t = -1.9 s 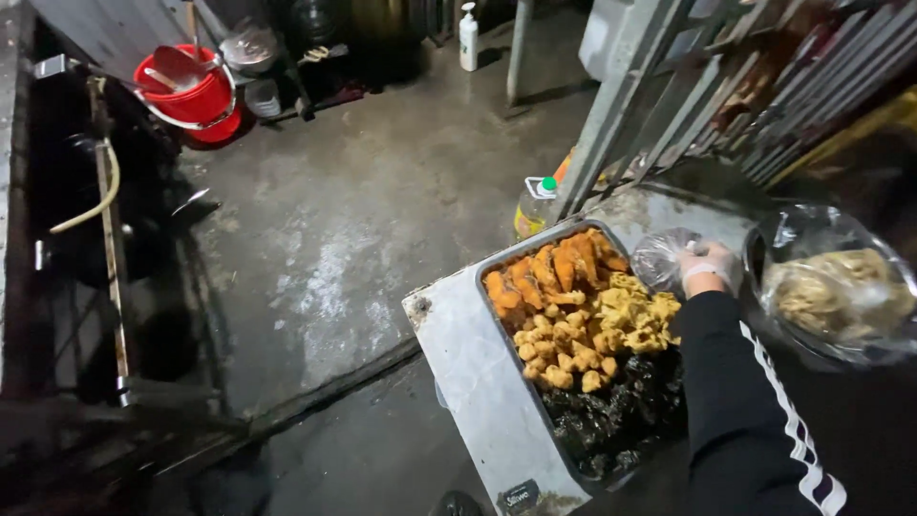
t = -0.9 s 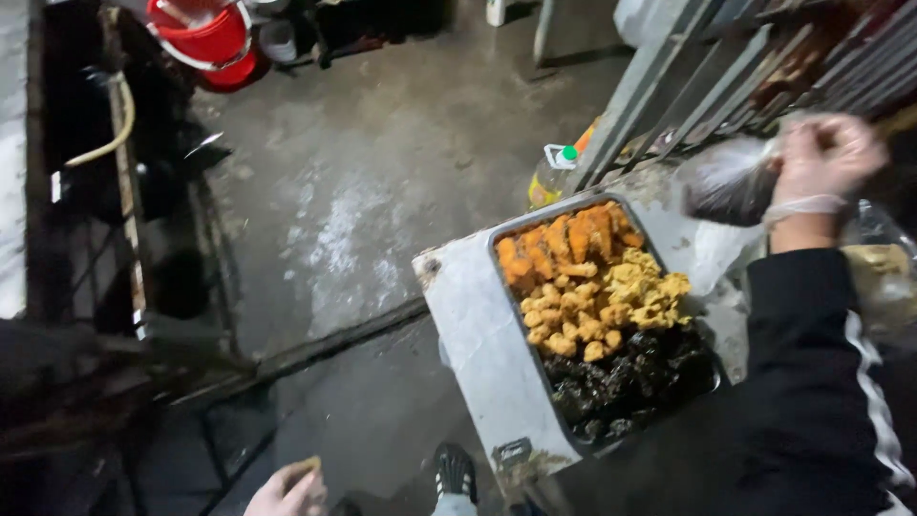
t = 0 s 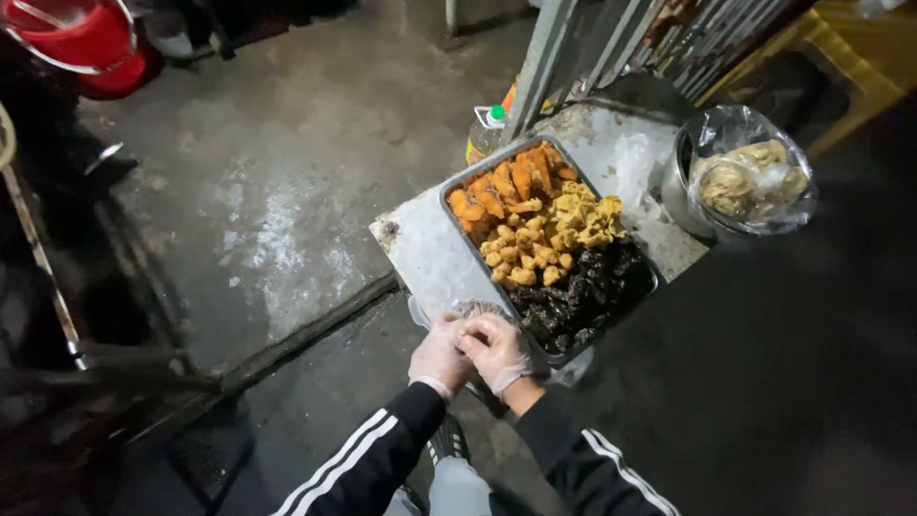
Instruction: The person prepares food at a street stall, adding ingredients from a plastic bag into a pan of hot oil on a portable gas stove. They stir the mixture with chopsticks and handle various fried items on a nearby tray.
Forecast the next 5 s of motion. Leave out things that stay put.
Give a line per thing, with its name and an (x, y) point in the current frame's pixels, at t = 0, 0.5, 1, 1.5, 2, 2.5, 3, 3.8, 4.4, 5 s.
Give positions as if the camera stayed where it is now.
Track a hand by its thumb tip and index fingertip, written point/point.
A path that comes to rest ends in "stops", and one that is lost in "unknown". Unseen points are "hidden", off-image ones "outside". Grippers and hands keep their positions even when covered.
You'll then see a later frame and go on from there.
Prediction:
clear plastic bag of dark shredded food: (480, 321) (482, 328) (474, 333) (481, 334) (486, 342) (475, 340) (473, 354) (429, 411) outside outside
left hand: (487, 343)/(483, 322) (478, 334)/(477, 331) (461, 329)/(454, 323) (469, 312)/(467, 308) (448, 310)/(444, 320) (448, 305)/(452, 309) (464, 312)/(467, 317) (383, 368)/(386, 350) unknown
right hand: (460, 335)/(461, 331) (495, 338)/(486, 301) (504, 343)/(497, 332) (495, 341)/(505, 338) (551, 357)/(540, 340) (511, 349)/(499, 336) (474, 356)/(465, 328) (434, 339)/(411, 331) outside outside

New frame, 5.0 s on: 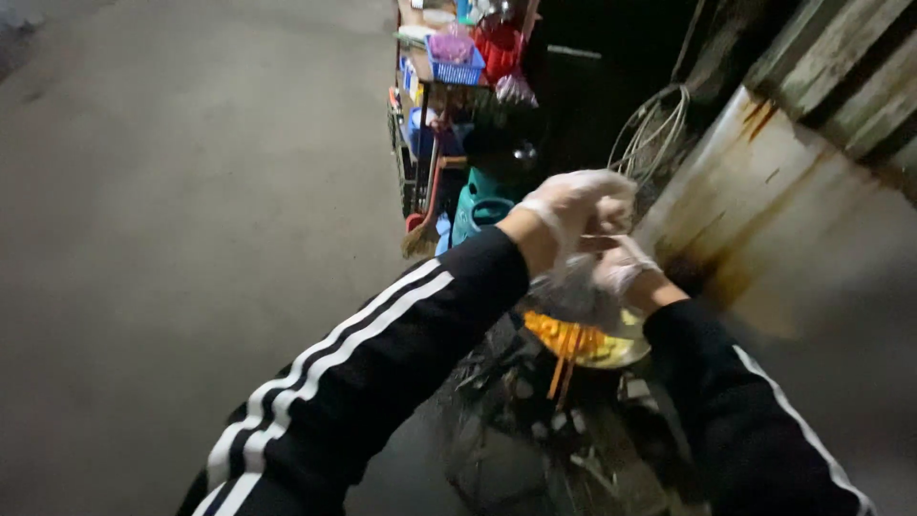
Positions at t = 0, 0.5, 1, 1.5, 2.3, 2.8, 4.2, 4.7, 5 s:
clear plastic bag of dark shredded food: (573, 291) (561, 251) (547, 235) (539, 233) (546, 226) (552, 241) (536, 257) (551, 240) (548, 242)
left hand: (627, 191)/(619, 191) (596, 165)/(584, 169) (565, 161)/(561, 160) (571, 138)/(562, 147) (572, 141)/(562, 143) (586, 148)/(585, 155) (590, 165)/(587, 153) (595, 145)/(586, 150) (584, 143)/(575, 147)
right hand: (567, 276)/(569, 271) (584, 242)/(575, 208) (627, 257)/(629, 230) (569, 260)/(580, 267) (603, 241)/(614, 241) (590, 217)/(580, 212) (523, 263)/(536, 259) (558, 229)/(564, 211) (593, 206)/(600, 187)

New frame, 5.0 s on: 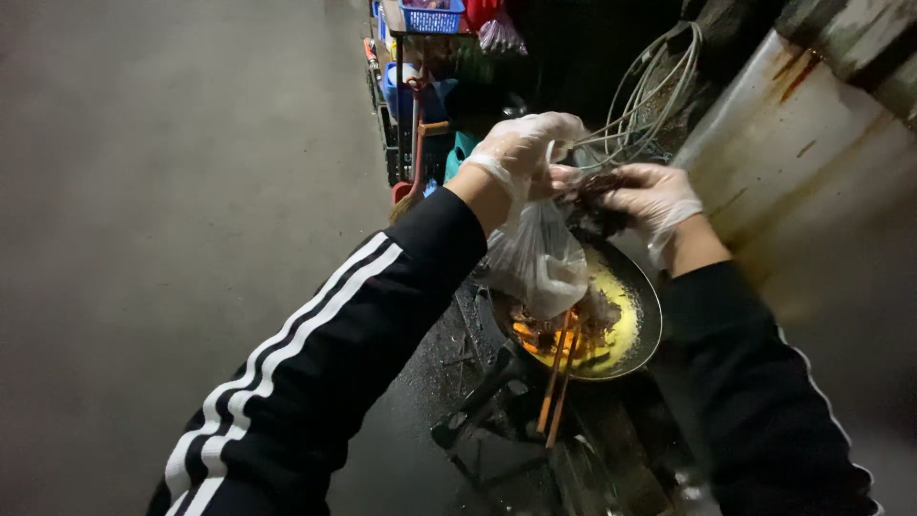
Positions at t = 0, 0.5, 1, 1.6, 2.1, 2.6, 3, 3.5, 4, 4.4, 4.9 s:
clear plastic bag of dark shredded food: (537, 261) (493, 242) (424, 266) (304, 387) (242, 451) (269, 419) (277, 428) (281, 426) (294, 416) (299, 430) (300, 424)
pair of long wooden chopsticks: (557, 380) (557, 380) (557, 380) (567, 362) (639, 344) (624, 337) (610, 338) (657, 351) (637, 334) (672, 353) (614, 343)
small pale morsel of food: hidden hidden (425, 166) (274, 328) (185, 412) (213, 393) (230, 386) (233, 389) (247, 385) (253, 391) (256, 390)
left hand: (581, 131)/(569, 133) (518, 126)/(518, 129) (408, 159)/(421, 160) (275, 378)/(274, 330) (167, 426)/(179, 416) (193, 408)/(196, 407) (210, 401)/(211, 399) (211, 403)/(217, 402) (225, 397)/(230, 398) (229, 404)/(236, 401) (232, 402)/(240, 400)
right hand: (594, 202)/(603, 176) (605, 251)/(616, 225) (569, 276)/(565, 282) (563, 376)/(556, 356) (650, 334)/(640, 323) (638, 346)/(637, 328) (631, 339)/(627, 334) (677, 339)/(669, 338) (651, 342)/(646, 327) (666, 349)/(661, 339) (628, 343)/(617, 334)

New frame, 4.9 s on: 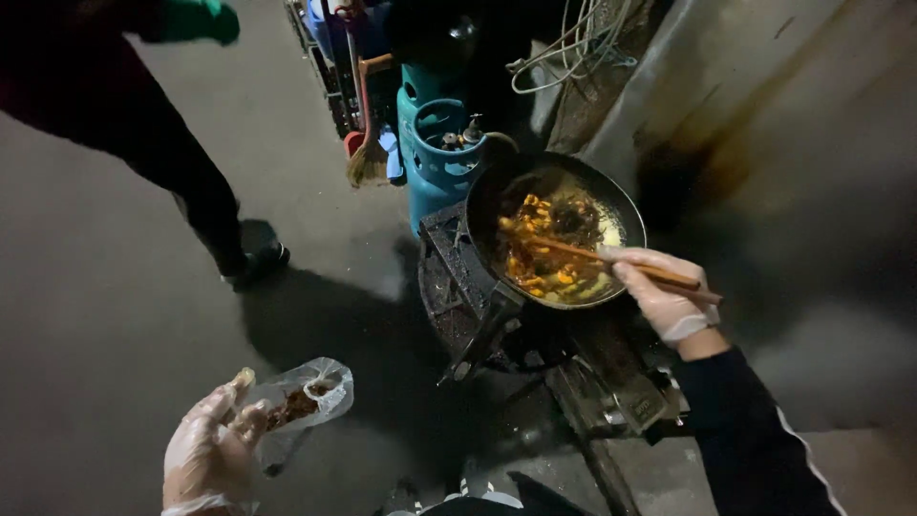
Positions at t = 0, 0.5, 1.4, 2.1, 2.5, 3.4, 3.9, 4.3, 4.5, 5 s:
clear plastic bag of dark shredded food: (301, 401) (304, 405) (303, 393) (306, 399) (318, 397) (319, 398) (315, 394) (319, 396) (319, 388) (319, 397)
pair of long wooden chopsticks: (623, 267) (643, 274) (667, 256) (640, 250) (641, 252) (645, 262) (636, 242) (596, 256) (611, 238) (694, 266)
small pale morsel of food: (245, 377) (251, 376) (256, 363) (257, 368) (265, 366) (271, 366) (266, 368) (271, 366) stops
left hand: (222, 394)/(231, 390) (232, 392)/(234, 390) (256, 395)/(249, 375) (239, 380)/(256, 371) (248, 384)/(250, 380) (271, 397)/(260, 377) (251, 388)/(253, 378) (250, 380)/(261, 371) (251, 380)/(256, 375) (278, 389)/(275, 372)
right hand: (624, 262)/(612, 255) (631, 273)/(617, 263) (658, 248)/(647, 243) (645, 246)/(636, 238) (647, 241)/(635, 236) (644, 251)/(630, 246) (631, 235)/(629, 232) (606, 255)/(594, 249) (615, 246)/(606, 236) (666, 259)/(650, 249)

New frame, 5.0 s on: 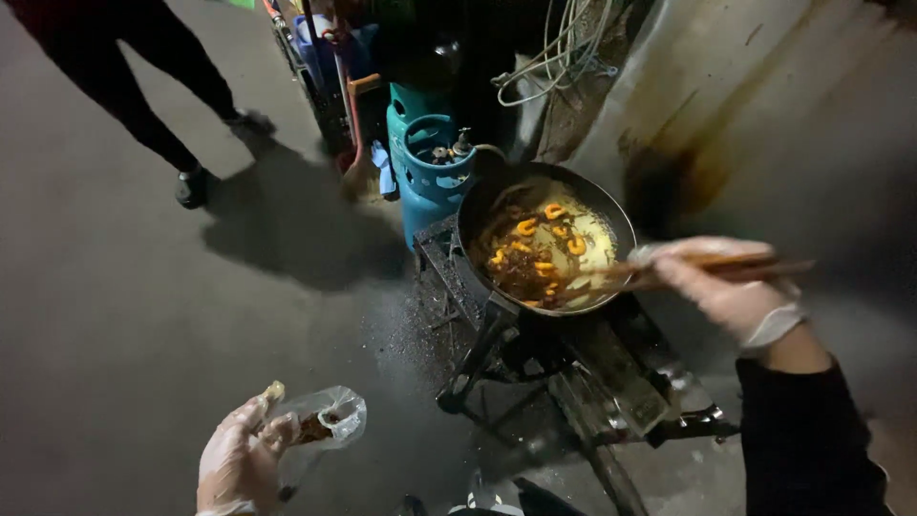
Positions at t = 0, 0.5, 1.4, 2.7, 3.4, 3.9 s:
clear plastic bag of dark shredded food: (318, 423) (347, 395) (297, 362) (261, 291) (278, 287) (291, 296)
pair of long wooden chopsticks: (681, 271) (618, 255) (590, 291) (502, 243) (541, 273) (534, 269)
small pale morsel of food: (274, 390) (298, 370) (285, 319) (254, 258) (268, 254) (278, 260)
left hand: (277, 417)/(272, 399) (282, 382)/(287, 378) (272, 323)/(278, 322) (240, 260)/(248, 259) (253, 254)/(260, 256) (266, 261)/(276, 262)
right hand: (652, 266)/(636, 257) (617, 263)/(609, 248) (584, 274)/(583, 277) (502, 239)/(499, 233) (532, 255)/(535, 255) (528, 271)/(525, 257)

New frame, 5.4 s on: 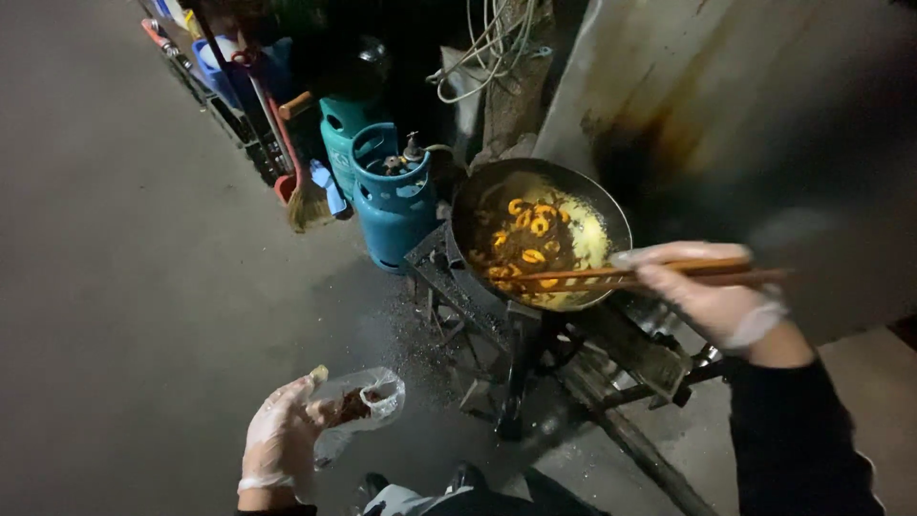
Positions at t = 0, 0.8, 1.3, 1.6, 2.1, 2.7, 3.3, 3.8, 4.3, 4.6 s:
clear plastic bag of dark shredded food: (358, 404) (298, 435) (296, 434) (290, 438) (292, 442) (295, 439) (304, 432) (316, 435) (303, 434) (295, 441)
pair of long wooden chopsticks: (638, 277) (586, 270) (577, 270) (619, 281) (632, 269) (596, 261) (618, 240) (645, 255) (619, 258) (596, 266)
small pale morsel of food: (318, 374) (262, 402) (253, 404) (252, 409) (243, 414) (252, 416) (262, 408) (275, 398) (262, 405) (256, 405)
left hand: (305, 386)/(305, 382) (245, 416)/(251, 411) (235, 416)/(244, 410) (247, 438)/(249, 421) (227, 426)/(230, 424) (240, 435)/(243, 425) (254, 424)/(255, 417) (278, 443)/(270, 409) (251, 428)/(258, 412) (245, 415)/(255, 407)
right hand: (640, 266)/(630, 261) (581, 277)/(570, 261) (579, 280)/(567, 262) (626, 273)/(610, 264) (631, 261)/(621, 262) (590, 261)/(583, 250) (623, 241)/(619, 236) (631, 245)/(623, 243) (611, 265)/(604, 249) (590, 263)/(587, 255)

